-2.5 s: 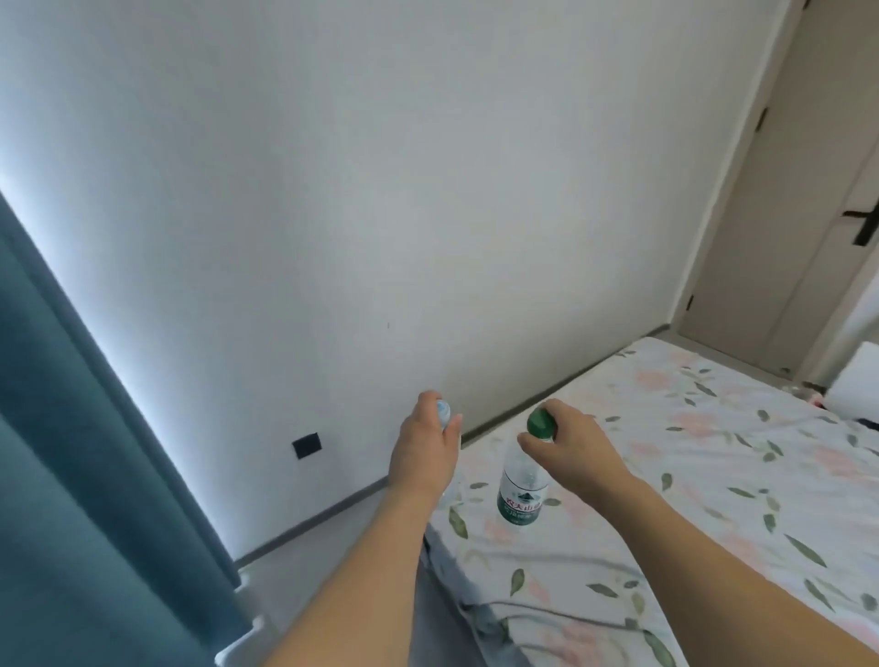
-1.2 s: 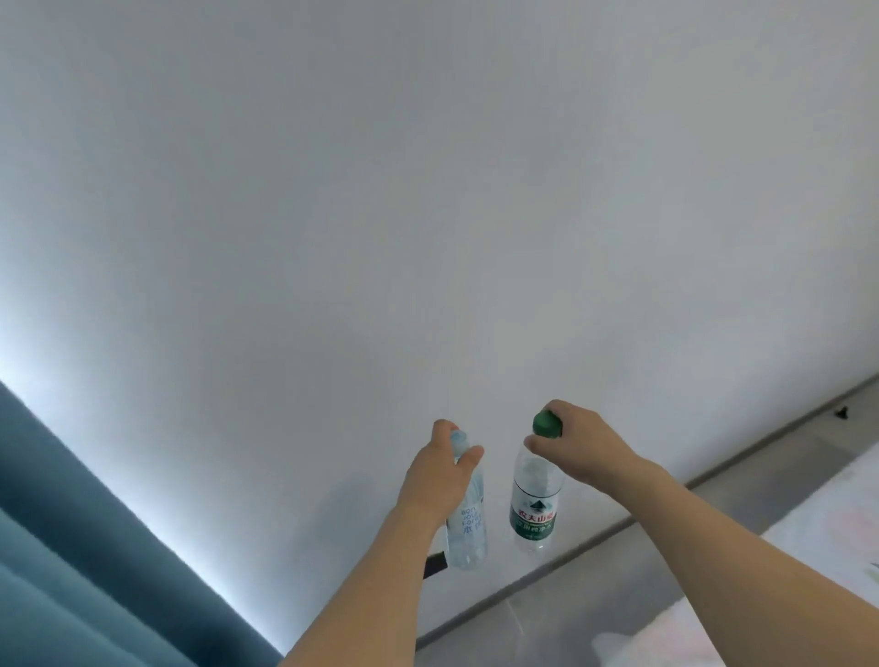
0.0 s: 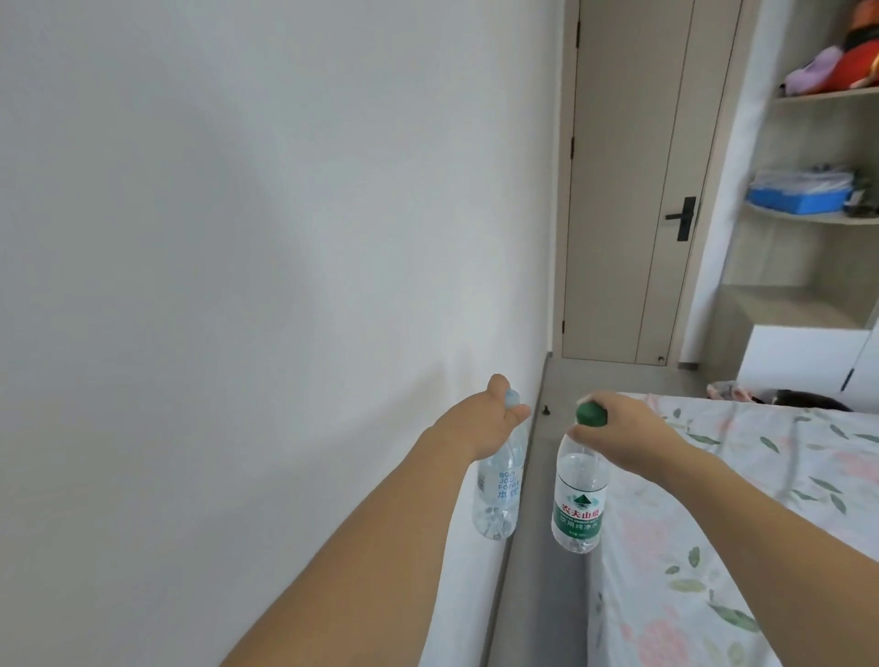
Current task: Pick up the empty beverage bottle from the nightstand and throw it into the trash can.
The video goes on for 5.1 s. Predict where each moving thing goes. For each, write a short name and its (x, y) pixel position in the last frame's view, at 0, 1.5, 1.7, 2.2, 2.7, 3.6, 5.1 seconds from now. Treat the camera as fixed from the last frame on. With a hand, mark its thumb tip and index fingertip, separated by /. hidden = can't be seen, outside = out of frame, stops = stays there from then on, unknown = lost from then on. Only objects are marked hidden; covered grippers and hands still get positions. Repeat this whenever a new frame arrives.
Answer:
clear water bottle with light blue cap: (500, 474) (568, 257) (579, 248) (583, 242) (596, 233) (717, 227) (828, 397)
water bottle with green cap and label: (581, 484) (619, 237) (614, 228) (628, 228) (635, 224) (737, 236) (821, 406)
left hand: (524, 404)/(503, 400) (586, 226)/(576, 226) (598, 221)/(589, 222) (597, 219)/(589, 220) (608, 218)/(601, 219) (735, 223)/(732, 225) (835, 400)/(840, 402)
right hand: (571, 428)/(582, 422) (620, 215)/(628, 215) (615, 209)/(623, 208) (629, 213)/(636, 213) (639, 214)/(644, 214) (751, 235)/(761, 237) (827, 411)/(835, 414)

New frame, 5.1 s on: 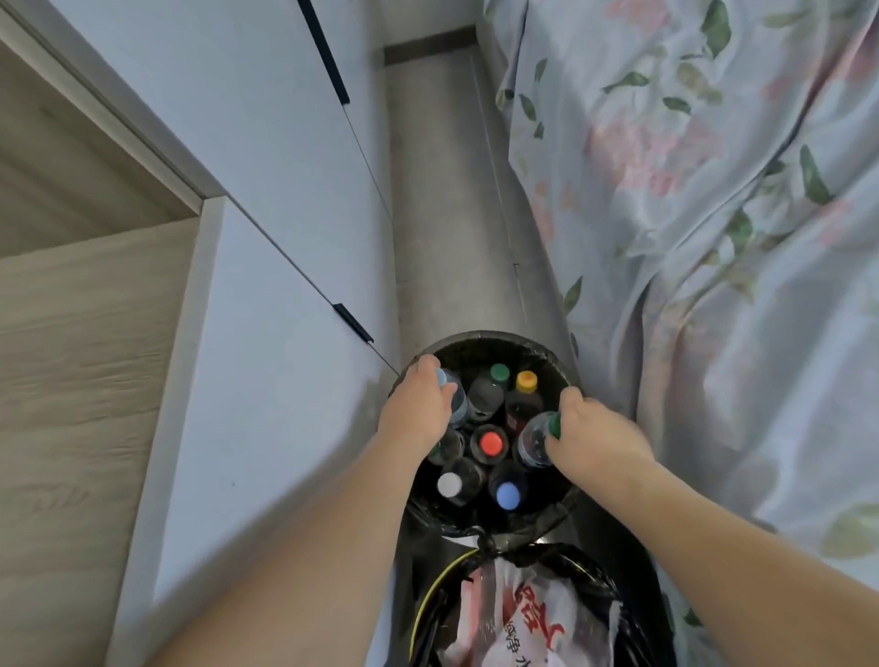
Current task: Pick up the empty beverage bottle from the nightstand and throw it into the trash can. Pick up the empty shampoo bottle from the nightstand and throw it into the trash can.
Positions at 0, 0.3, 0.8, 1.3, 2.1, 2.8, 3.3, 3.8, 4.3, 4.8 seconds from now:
clear water bottle with light blue cap: (453, 397) (453, 401) (439, 415) (439, 415) hidden hidden hidden hidden hidden hidden
water bottle with green cap and label: (537, 440) (539, 443) (556, 460) (556, 460) hidden hidden hidden hidden hidden hidden

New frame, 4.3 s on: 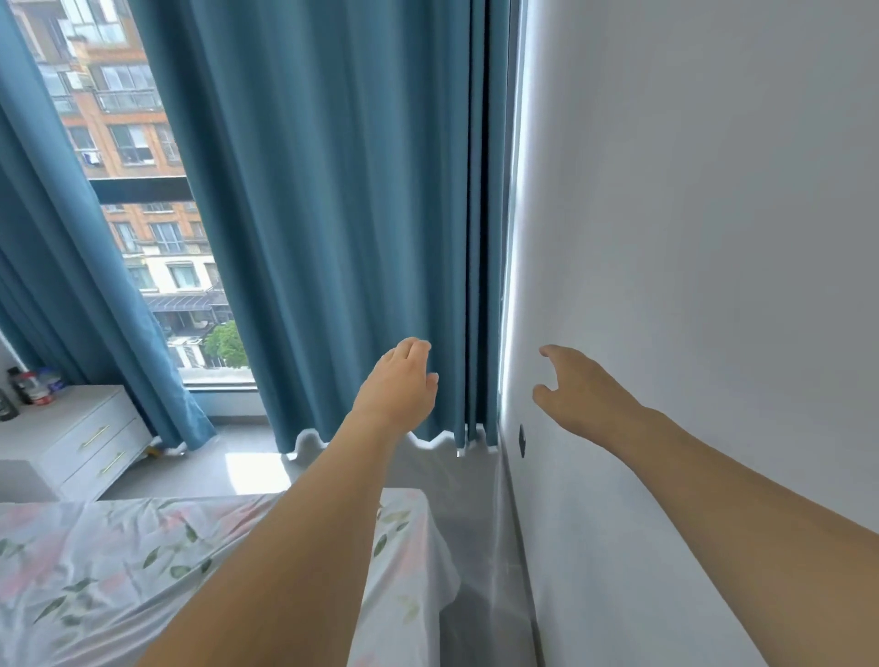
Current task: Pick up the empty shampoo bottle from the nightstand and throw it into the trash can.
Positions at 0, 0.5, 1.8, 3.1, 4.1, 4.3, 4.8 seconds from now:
left hand: (431, 369)/(425, 344) (439, 318)/(437, 306) (444, 231)/(439, 222) (295, 256)/(282, 254) (241, 264)/(223, 262) (200, 271)/(180, 268) (90, 281)/(72, 282)
right hand: (539, 383)/(542, 343) (507, 300)/(512, 282) (475, 227)/(474, 218) (330, 242)/(316, 239) (277, 248)/(263, 247) (240, 255)/(221, 250) (138, 264)/(119, 262)

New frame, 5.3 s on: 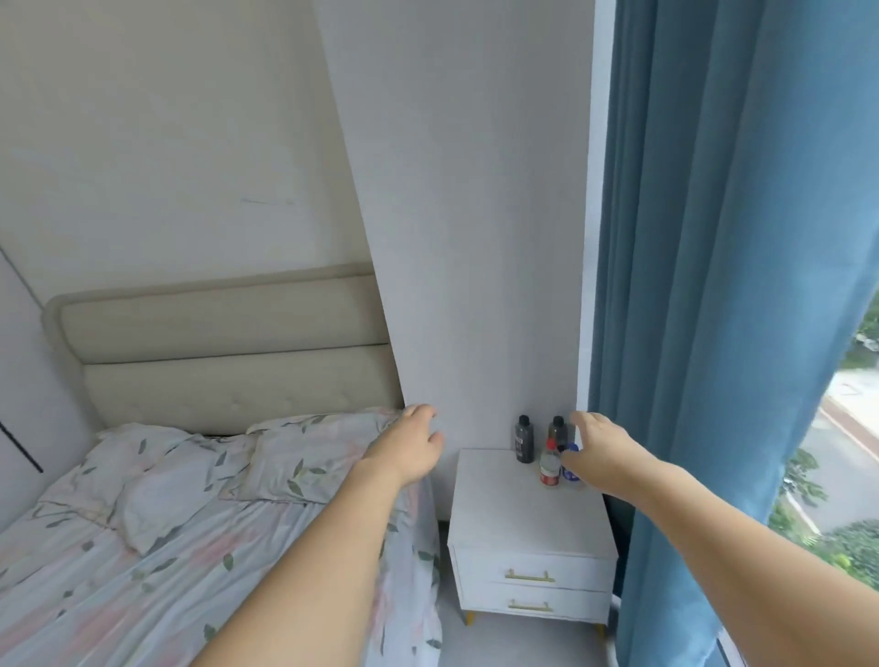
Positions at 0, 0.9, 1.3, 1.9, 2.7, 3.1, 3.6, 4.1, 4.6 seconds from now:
slim dark bottle with black cap: (523, 439) (523, 439) (531, 438) (509, 407) (299, 451) outside hidden hidden hidden
black-capped bottle with black PH label: (558, 435) (558, 435) (553, 431) (538, 390) (352, 397) (162, 578) outside hidden hidden
left hand: (438, 431)/(434, 411) (516, 377)/(513, 374) (533, 425)/(534, 423) (509, 386)/(504, 388) (287, 414)/(268, 419) outside unknown
right hand: (569, 451)/(572, 432) (565, 379)/(565, 377) (550, 424)/(551, 417) (533, 380)/(532, 376) (338, 381)/(337, 378) (129, 566)/(120, 559) unknown

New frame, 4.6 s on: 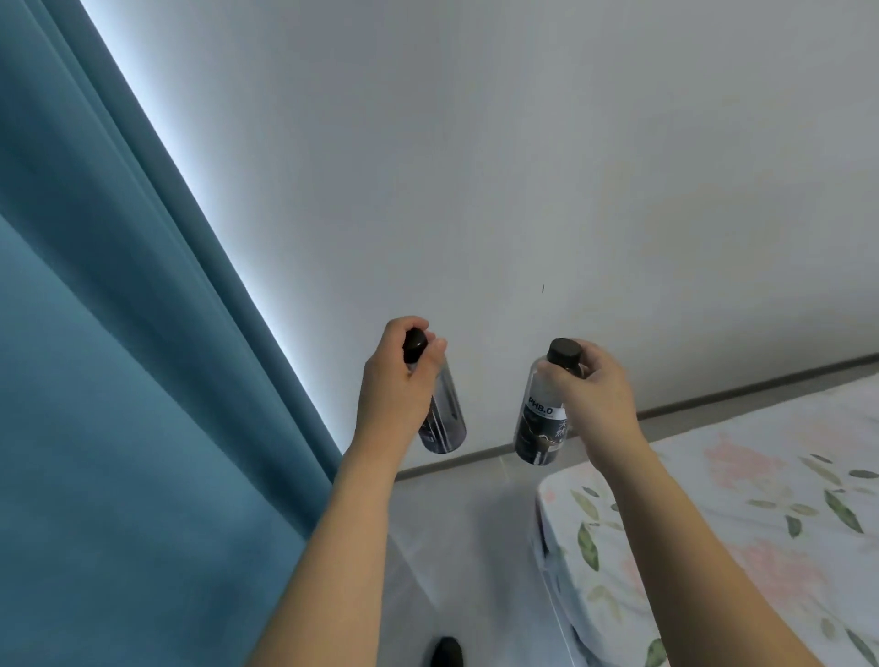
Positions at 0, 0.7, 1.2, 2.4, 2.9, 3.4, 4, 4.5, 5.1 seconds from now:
slim dark bottle with black cap: (437, 396) (401, 252) (480, 204) (728, 153) (863, 134) outside outside outside outside
black-capped bottle with black PH label: (545, 406) (478, 249) (531, 203) (778, 175) outside outside outside outside outside
left hand: (438, 339)/(432, 326) (402, 207)/(402, 198) (494, 167)/(496, 159) (767, 122)/(777, 116) outside outside outside outside outside
right hand: (546, 364)/(546, 355) (484, 200)/(490, 194) (546, 153)/(550, 151) (814, 128)/(818, 128) outside outside outside outside outside

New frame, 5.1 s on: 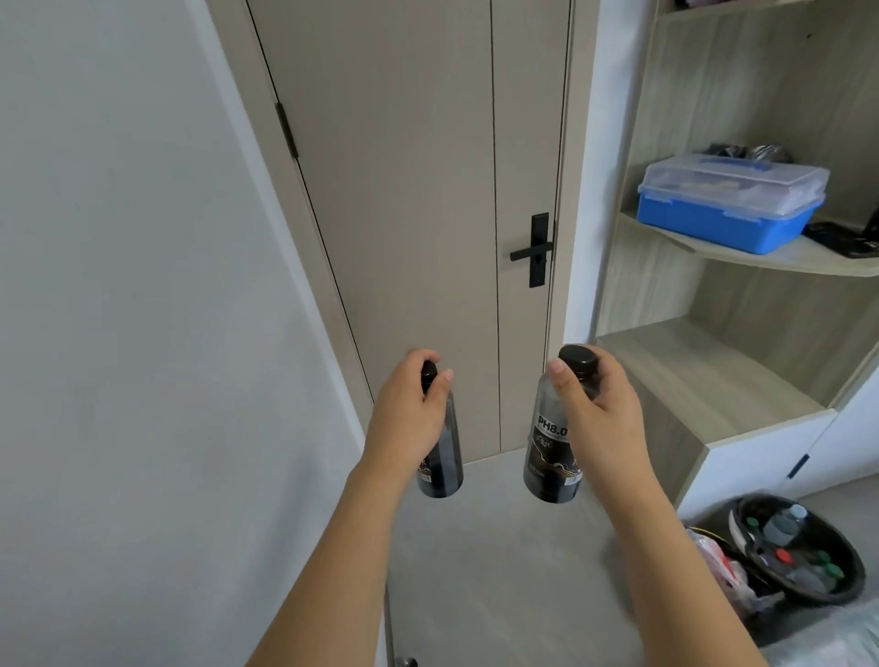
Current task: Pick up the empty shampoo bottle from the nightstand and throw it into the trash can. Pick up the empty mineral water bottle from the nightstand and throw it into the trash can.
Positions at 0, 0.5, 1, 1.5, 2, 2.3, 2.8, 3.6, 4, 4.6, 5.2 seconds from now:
slim dark bottle with black cap: (441, 436) (475, 320) (494, 263) (603, 263) (800, 274) (863, 303) (872, 429) (782, 523) (790, 514) (790, 514) hidden
black-capped bottle with black PH label: (558, 428) (560, 309) (539, 253) (633, 251) (848, 288) outside outside (803, 542) (812, 538) stops
left hand: (444, 369)/(440, 357) (483, 272)/(480, 264) (504, 237)/(504, 232) (632, 242)/(627, 239) (845, 252)/(824, 253) outside outside (808, 512)/(798, 506) (828, 498)/(825, 488) outside outside
right hand: (556, 360)/(560, 354) (562, 265)/(565, 263) (547, 239)/(553, 237) (653, 247)/(662, 240) (870, 279)/outside outside outside (812, 529)/(832, 534) (850, 520)/(871, 527) outside outside

